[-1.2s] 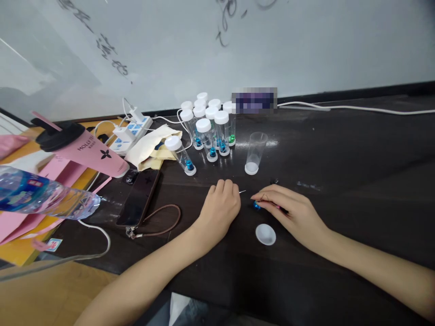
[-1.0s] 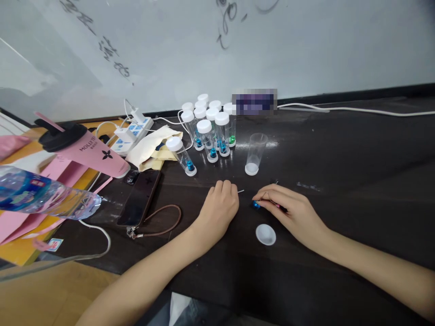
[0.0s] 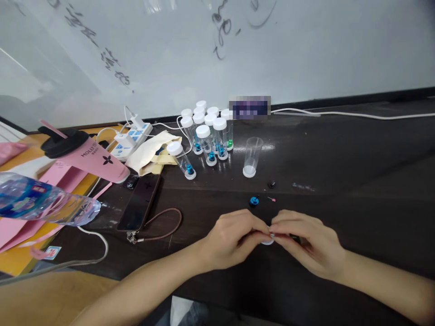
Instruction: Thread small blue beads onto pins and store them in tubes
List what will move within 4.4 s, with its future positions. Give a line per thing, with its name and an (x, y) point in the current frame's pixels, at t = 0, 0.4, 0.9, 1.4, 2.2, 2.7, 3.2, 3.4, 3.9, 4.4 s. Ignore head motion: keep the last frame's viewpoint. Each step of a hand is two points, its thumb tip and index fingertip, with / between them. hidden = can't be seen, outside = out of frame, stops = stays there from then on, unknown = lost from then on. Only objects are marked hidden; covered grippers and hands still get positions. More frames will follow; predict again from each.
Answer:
thin silver pin: (271, 235) (276, 249) (270, 238) (267, 230) (266, 229) (266, 230) (265, 231) (265, 230) (266, 227) (288, 217)
white plastic tube cap: (267, 241) (267, 241) (265, 234) (260, 233) (258, 232) (258, 232) (258, 232) (257, 230) stops
left hand: (268, 238)/(272, 238) (278, 256)/(264, 233) (274, 253)/(267, 225) (260, 240)/(266, 236) (257, 238)/(266, 231) (256, 238)/(267, 231) (256, 238)/(266, 231) (256, 236)/(265, 229) (266, 237)/(264, 222) (273, 253)/(260, 210)
right hand: (281, 236)/(270, 233) (289, 241)/(283, 253) (310, 228)/(294, 228) (285, 228)/(274, 233) (281, 230)/(273, 235) (280, 231)/(271, 234) (280, 234)/(271, 235) (280, 234)/(270, 234) (276, 229)/(276, 233) (291, 217)/(289, 223)

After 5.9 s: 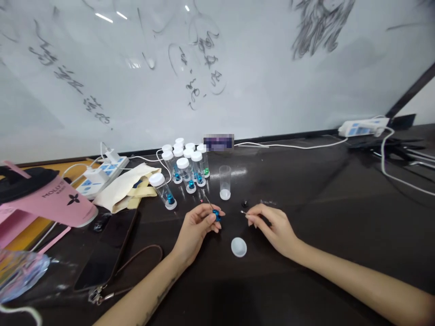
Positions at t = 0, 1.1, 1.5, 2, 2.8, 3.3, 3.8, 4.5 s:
thin silver pin: (244, 213) (230, 212) (230, 213) (230, 213) (231, 217) (230, 218) (229, 214) (230, 219)
left hand: (217, 216)/(219, 212) (225, 214)/(219, 212) (228, 217)/(220, 213) (224, 214)/(224, 212) (229, 218)/(230, 216) (229, 218)/(230, 218) (228, 215)/(227, 214) (231, 222)/(232, 220)
right hand: (250, 216)/(251, 224) (239, 215)/(235, 216) (239, 215)/(234, 217) (240, 216)/(234, 216) (239, 217)/(236, 222) (236, 217)/(234, 222) (240, 213)/(232, 214) (238, 216)/(232, 221)

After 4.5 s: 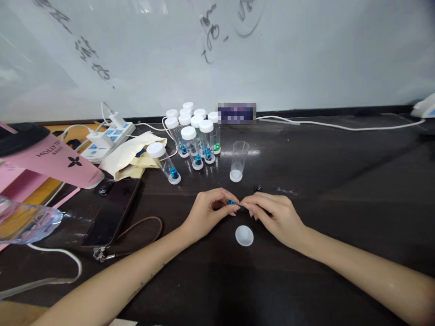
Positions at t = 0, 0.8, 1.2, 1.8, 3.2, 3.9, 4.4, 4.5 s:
blue bead with thin wire and pink tip: (231, 203) (226, 196) (227, 197) (222, 192) (224, 196) (226, 199) (223, 194) (223, 195)
thin silver pin: (240, 205) (240, 196) (240, 198) (237, 191) (238, 197) (239, 199) (237, 194) (237, 196)
left hand: (241, 209)/(242, 206) (236, 199)/(234, 199) (237, 200)/(235, 199) (232, 194)/(231, 194) (235, 199)/(233, 199) (236, 204)/(236, 199) (233, 197)/(231, 197) (234, 199)/(231, 198)
right hand: (250, 204)/(241, 208) (252, 198)/(245, 196) (254, 199)/(246, 200) (249, 202)/(242, 191) (254, 197)/(245, 196) (252, 199)/(245, 200) (250, 202)/(240, 193) (251, 202)/(241, 196)

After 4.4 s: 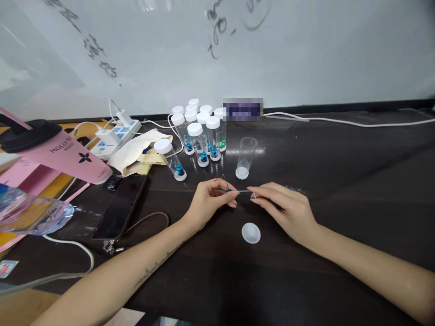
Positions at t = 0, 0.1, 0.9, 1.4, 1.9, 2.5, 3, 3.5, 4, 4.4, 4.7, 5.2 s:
blue bead with thin wire and pink tip: (229, 191) (230, 192) (233, 198) (232, 197) (229, 192) (231, 195) (233, 196) (232, 198) (234, 199) (230, 192) (234, 199) (232, 196)
thin silver pin: (243, 191) (243, 193) (247, 199) (246, 198) (243, 192) (245, 196) (244, 198) (246, 200) (246, 201) (243, 193) (250, 201) (246, 197)
left hand: (240, 194)/(237, 195) (241, 196)/(238, 195) (244, 201)/(242, 201) (245, 202)/(242, 203) (241, 196)/(237, 198) (243, 199)/(238, 199) (243, 200)/(240, 200) (244, 202)/(241, 201) (247, 205)/(245, 202) (241, 196)/(237, 196) (247, 204)/(243, 203) (244, 200)/(240, 201)
right hand: (257, 200)/(248, 190) (259, 199)/(248, 194) (262, 199)/(249, 198) (258, 201)/(245, 194) (255, 201)/(248, 191) (258, 198)/(248, 194) (259, 200)/(249, 198) (256, 204)/(250, 202) (258, 205)/(249, 204) (256, 201)/(247, 194) stops

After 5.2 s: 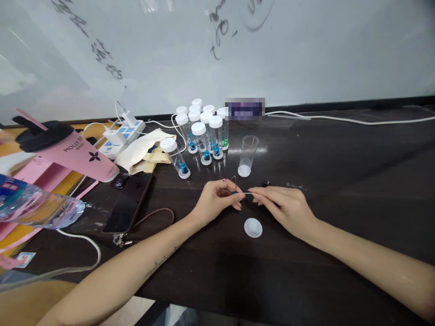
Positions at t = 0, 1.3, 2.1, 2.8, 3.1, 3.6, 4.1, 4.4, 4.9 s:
blue bead with thin wire and pink tip: (235, 192) (235, 192) (231, 185) (235, 188) (240, 192) (243, 194) (242, 190) (242, 183) (246, 192)
thin silver pin: (248, 193) (250, 194) (253, 187) (230, 171) (226, 194) (231, 187) (230, 185) (228, 180) (232, 188)
small black end piece: (266, 183) (266, 183) (266, 183) (266, 183) (264, 183) (260, 183) (257, 183) (264, 185) (261, 192)
left hand: (247, 196)/(243, 197) (246, 196)/(244, 197) (242, 193)/(238, 188) (237, 185)/(242, 182) (248, 202)/(239, 191) (244, 195)/(242, 191) (245, 196)/(244, 185) (242, 182)/(242, 180) (250, 198)/(247, 189)
right hand: (260, 197)/(249, 193) (261, 194)/(250, 189) (269, 188)/(260, 189) (269, 129)/(260, 126) (274, 176)/(270, 169) (277, 178)/(278, 182) (262, 186)/(249, 176) (264, 188)/(257, 184) (263, 195)/(258, 184)

